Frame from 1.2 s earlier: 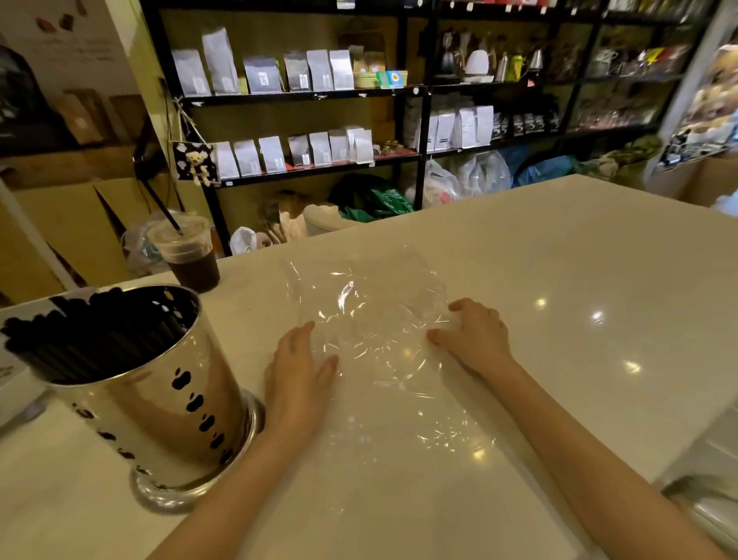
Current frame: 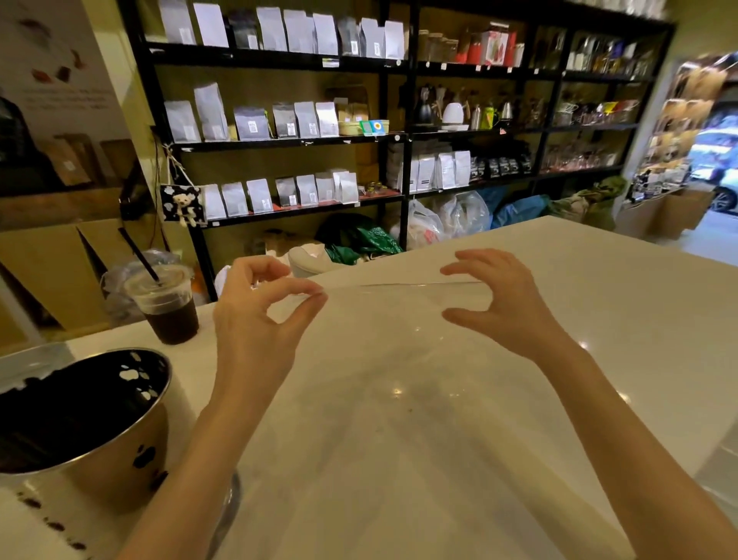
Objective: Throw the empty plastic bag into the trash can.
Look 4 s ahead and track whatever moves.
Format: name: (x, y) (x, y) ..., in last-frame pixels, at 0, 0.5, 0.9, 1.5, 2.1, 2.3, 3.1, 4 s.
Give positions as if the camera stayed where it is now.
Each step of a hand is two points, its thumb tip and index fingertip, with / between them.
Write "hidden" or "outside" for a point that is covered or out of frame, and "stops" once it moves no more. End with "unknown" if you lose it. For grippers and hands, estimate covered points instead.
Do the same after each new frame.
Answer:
clear plastic bag: (392, 289) (381, 222) (396, 315) (396, 363) (427, 526) outside outside outside
left hand: (322, 292)/(318, 278) (352, 311)/(270, 264) (336, 310)/(314, 283) (340, 343)/(335, 318) outside unknown
right hand: (443, 314)/(442, 276) (461, 243)/(454, 238) (448, 292)/(442, 278) (455, 351)/(439, 311) (490, 433)/(473, 423) outside outside outside

